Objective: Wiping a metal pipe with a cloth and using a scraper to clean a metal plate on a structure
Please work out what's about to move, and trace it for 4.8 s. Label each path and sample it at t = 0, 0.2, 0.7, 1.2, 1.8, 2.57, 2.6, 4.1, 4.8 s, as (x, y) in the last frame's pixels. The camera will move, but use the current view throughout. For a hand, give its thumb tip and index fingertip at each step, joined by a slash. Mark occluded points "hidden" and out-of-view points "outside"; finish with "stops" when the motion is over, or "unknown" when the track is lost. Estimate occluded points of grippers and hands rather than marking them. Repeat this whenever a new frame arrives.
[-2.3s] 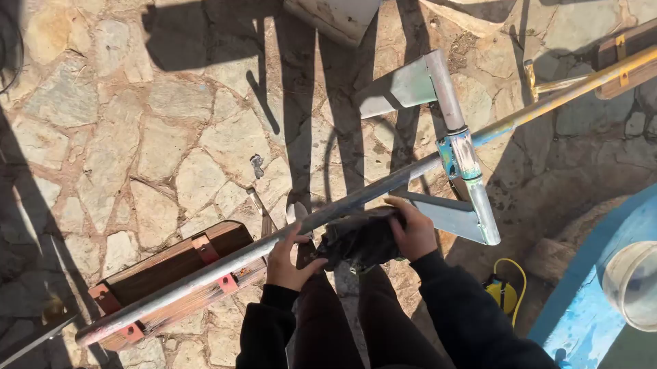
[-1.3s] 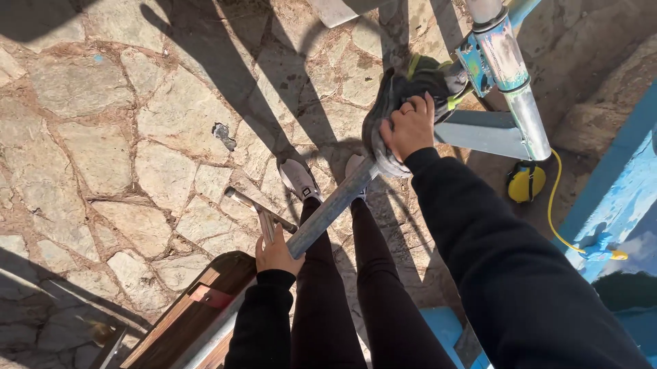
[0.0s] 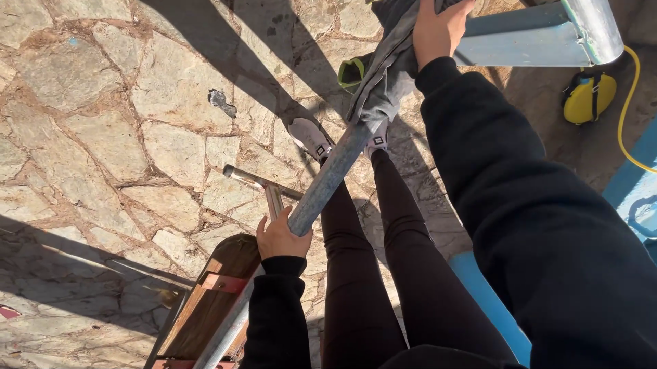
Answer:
dark gray cloth with green trim: (388, 64) (394, 55) (401, 73) (323, 162) (368, 101) (336, 132) (326, 146) (412, 43) (341, 328)
left hand: (312, 229)/(293, 209) (311, 229)/(291, 210) (330, 183)/(317, 177) (253, 294)/(235, 285) (281, 264)/(252, 260) (229, 309)/(216, 310) (229, 307)/(216, 308) (295, 184)/(297, 196) (302, 245)/(312, 236)
right hand: outside outside outside (303, 199)/(309, 177) (350, 103)/(379, 98) (305, 173)/(323, 165) (294, 190)/(312, 182) (416, 2)/(425, 14) (346, 337)/(337, 343)

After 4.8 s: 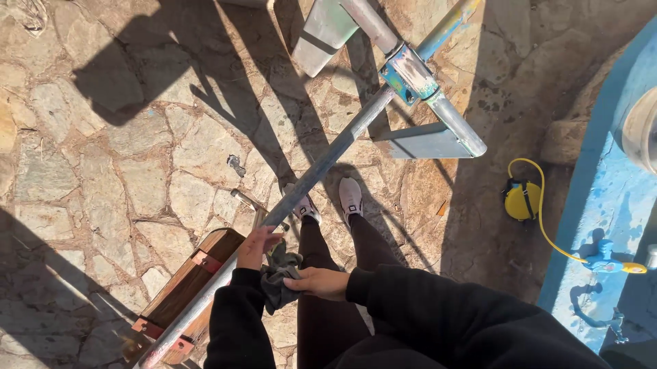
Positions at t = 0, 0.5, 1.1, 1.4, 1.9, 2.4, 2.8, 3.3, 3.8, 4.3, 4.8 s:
dark gray cloth with green trim: (279, 277) (400, 255) (310, 275) (270, 332) outside outside outside outside stops
left hand: (267, 228)/(276, 228) (354, 308)/(351, 296) (253, 352)/(247, 345) outside outside/(172, 362) (151, 327)/(157, 333) (152, 331)/(162, 319) (146, 337)/(153, 332) (127, 327)/(126, 328) (132, 326)/(137, 342) (143, 354)/(158, 353)
right hand: (282, 282)/(275, 289) (431, 209)/(417, 215) (314, 278)/(320, 260) (264, 323)/(274, 312) outside outside outside outside stops

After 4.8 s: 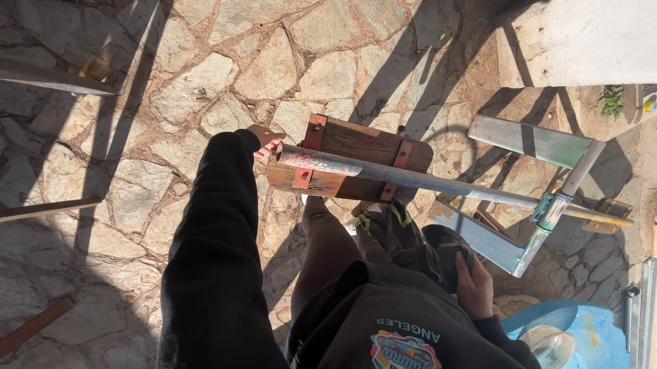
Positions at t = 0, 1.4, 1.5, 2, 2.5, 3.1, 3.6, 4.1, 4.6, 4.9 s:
dark gray cloth with green trim: (426, 249) (472, 252) (482, 251) (512, 267) (483, 227) (563, 330) (563, 351) (571, 280) (568, 210) (550, 258)
left hand: (288, 133)/(279, 144) (291, 231)/(278, 218) (327, 230)/(316, 209) (444, 249)/(450, 255) (470, 225)/(478, 213) (548, 319)/(541, 307) (541, 280)/(535, 270) (545, 228)/(538, 226) (521, 221)/(511, 221) (535, 219)/(526, 221)
right hand: (460, 257)/(454, 258) (499, 260)/(493, 257) (504, 263)/(496, 260) (589, 321)/(590, 309) (605, 346)/(618, 338) (574, 345)/(600, 326) (557, 346)/(575, 338) (579, 269)/(580, 270) (570, 202)/(581, 198) (551, 251)/(552, 244)

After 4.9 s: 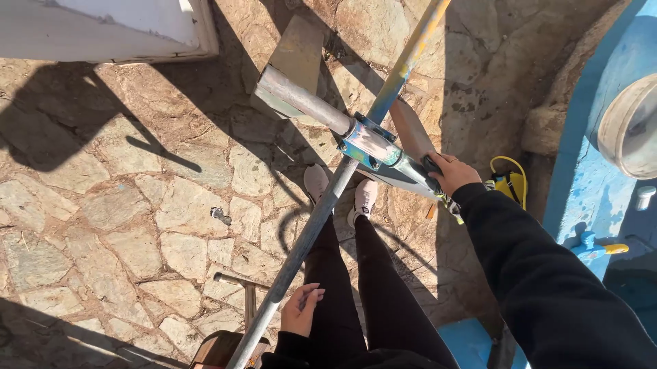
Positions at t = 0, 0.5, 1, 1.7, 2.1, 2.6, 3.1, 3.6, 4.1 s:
dark gray cloth with green trim: (439, 179) (402, 158) (360, 185) (403, 179) (461, 242) (398, 162) (488, 301) (485, 313) (482, 343)
left hand: (314, 292)/(320, 286) (320, 296)/(325, 290) (326, 307)/(329, 300) (341, 305)/(344, 298) (353, 308)/(355, 301) (375, 306)/(375, 300) (390, 336)/(386, 326) outside/(381, 361) outside
right hand: (430, 172)/(428, 152) (393, 179)/(370, 165) (362, 184)/(351, 165) (405, 174)/(416, 149) (477, 235)/(485, 232) (411, 182)/(401, 146) (498, 282)/(505, 270) (499, 319)/(509, 306) (501, 348)/(512, 332)

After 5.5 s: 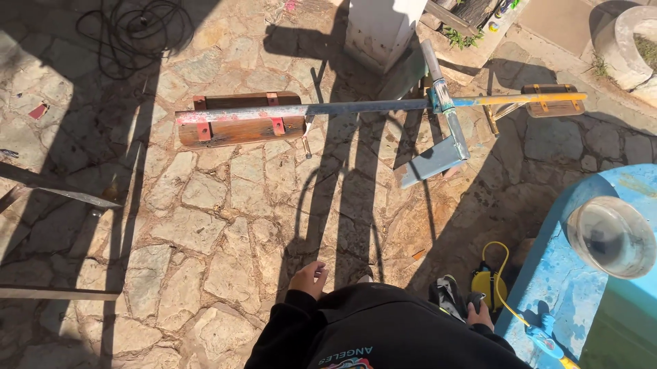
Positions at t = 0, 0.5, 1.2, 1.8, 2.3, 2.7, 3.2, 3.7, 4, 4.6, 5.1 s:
dark gray cloth with green trim: (452, 297) (408, 311) (404, 360) (465, 358) (479, 338) (521, 281) (611, 213) outside stops
black sandpaper sheet: (598, 246) (598, 246) (598, 246) (598, 246) (598, 246) (598, 246) (598, 246) (598, 246) (598, 246) (606, 240) (627, 241)
left hand: (328, 270)/(326, 264) (270, 289)/(270, 284) (282, 286)/(284, 282) (388, 263)/(387, 259) (443, 236)/(438, 233) (502, 155)/(497, 154) (544, 150)/(533, 148) (577, 164)/(563, 164) (584, 172)/(569, 174) (597, 177)/(582, 179) (603, 178)/(587, 180)
right hand: (468, 299)/(480, 295) (422, 316)/(437, 313) outside outside (505, 354)/(512, 368) (542, 297)/(544, 312) (637, 223)/(632, 220) (614, 226)/(612, 234) (604, 242)/(606, 246) (610, 246)/(615, 251) (624, 244)/(625, 243)

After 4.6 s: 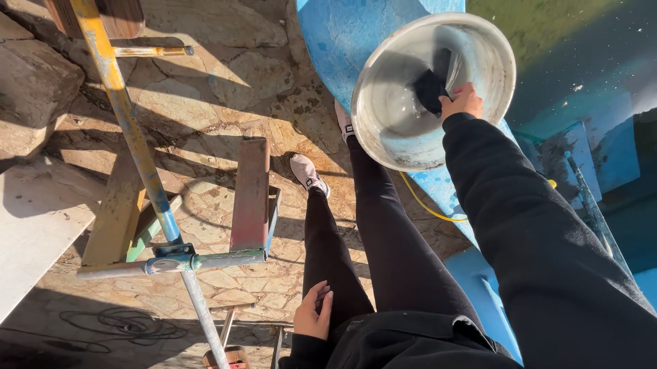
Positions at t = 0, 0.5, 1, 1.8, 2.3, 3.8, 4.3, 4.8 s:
black sandpaper sheet: (430, 90) (448, 78) (424, 88) (479, 97) (484, 107) (56, 289) outside outside
left hand: (329, 293)/(327, 283) (333, 293)/(330, 283) (334, 296)/(331, 285) (329, 298)/(323, 281) (313, 308)/(306, 287) (253, 365)/(248, 354) (220, 350)/(220, 338) (253, 340)/(253, 329)
right hand: (443, 96)/(454, 94) (450, 96)/(449, 87) (419, 105)/(417, 93) (497, 113)/(500, 101) (508, 126)/(506, 110) (18, 313)/(24, 287) outside outside

